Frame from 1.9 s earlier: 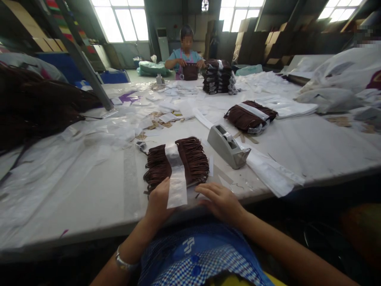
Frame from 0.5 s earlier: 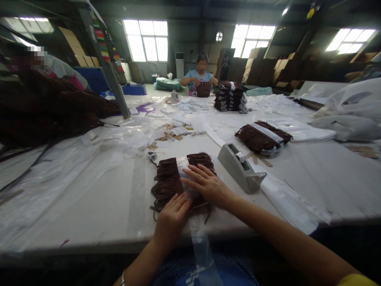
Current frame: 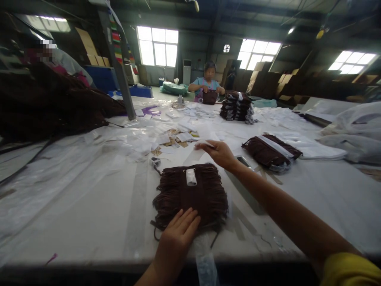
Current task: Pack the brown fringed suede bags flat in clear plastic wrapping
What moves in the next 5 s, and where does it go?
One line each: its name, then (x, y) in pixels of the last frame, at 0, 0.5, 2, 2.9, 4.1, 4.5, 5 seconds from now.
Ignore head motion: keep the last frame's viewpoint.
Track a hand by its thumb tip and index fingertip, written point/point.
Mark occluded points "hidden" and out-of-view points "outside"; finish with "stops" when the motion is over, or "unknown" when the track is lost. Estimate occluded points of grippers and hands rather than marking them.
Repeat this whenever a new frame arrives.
clear plastic wrapping strip: (193, 157) (193, 146) (196, 200) (198, 198) (194, 194) stops
left hand: (194, 227)/(201, 218) (193, 227)/(200, 218) (192, 231)/(203, 221) (191, 230)/(201, 219) (195, 211)/(197, 200) (198, 206)/(198, 200) (198, 209)/(199, 191)
right hand: (200, 146)/(195, 149) (191, 123)/(193, 127) (216, 279)/(203, 270) outside (191, 182)/(195, 183) (191, 179)/(193, 175) (214, 172)/(214, 170)

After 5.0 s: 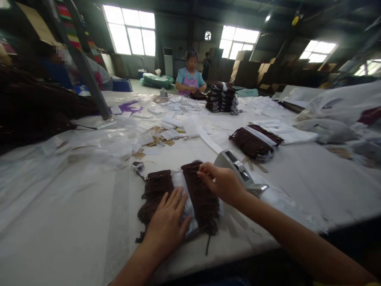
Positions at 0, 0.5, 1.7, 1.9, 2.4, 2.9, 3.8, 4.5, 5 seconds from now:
left hand: (187, 216)/(188, 195) (187, 216)/(188, 195) (188, 216)/(187, 196) (188, 216)/(188, 196) (190, 216)/(188, 195) (189, 217)/(189, 196) (156, 195)/(163, 191) (158, 202)/(170, 195) (146, 190)/(160, 183)
right hand: (201, 173)/(201, 171) (258, 178)/(253, 183) (251, 202)/(243, 201) (203, 194)/(207, 191) (175, 182)/(178, 176) (174, 159)/(174, 157) (183, 217)/(175, 201) stops

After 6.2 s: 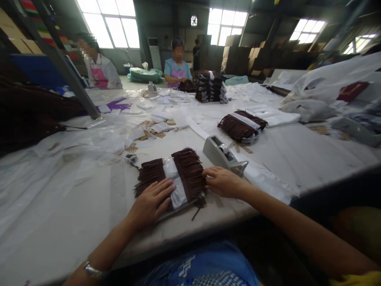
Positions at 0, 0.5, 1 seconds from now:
right hand: (206, 188)/(207, 186) (210, 180)/(212, 178) (200, 164)/(200, 163)

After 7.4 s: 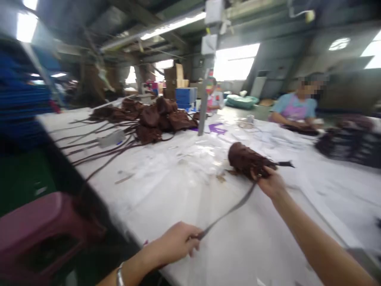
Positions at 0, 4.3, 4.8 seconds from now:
brown fringed suede bag with long strap: (249, 161) (282, 197) (298, 204)
right hand: (267, 165)/(266, 162) (271, 165)/(271, 161) (201, 228)/(193, 217)

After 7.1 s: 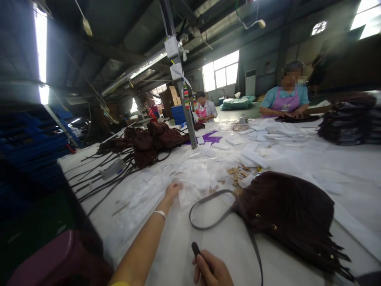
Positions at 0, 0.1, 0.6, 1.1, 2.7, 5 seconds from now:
brown fringed suede bag with long strap: (289, 213) (287, 213) (290, 218) (297, 232) (264, 247) (300, 226)
long clear plastic sleeve: (185, 191) (180, 187) (147, 192) (159, 279) outside outside
left hand: (181, 182)/(180, 181) (178, 181)/(178, 181) (140, 174)/(139, 168) (153, 246)/(154, 226) outside unknown
right hand: (196, 257)/(193, 268) (197, 256)/(194, 268) (200, 261)/(194, 271) outside outside outside

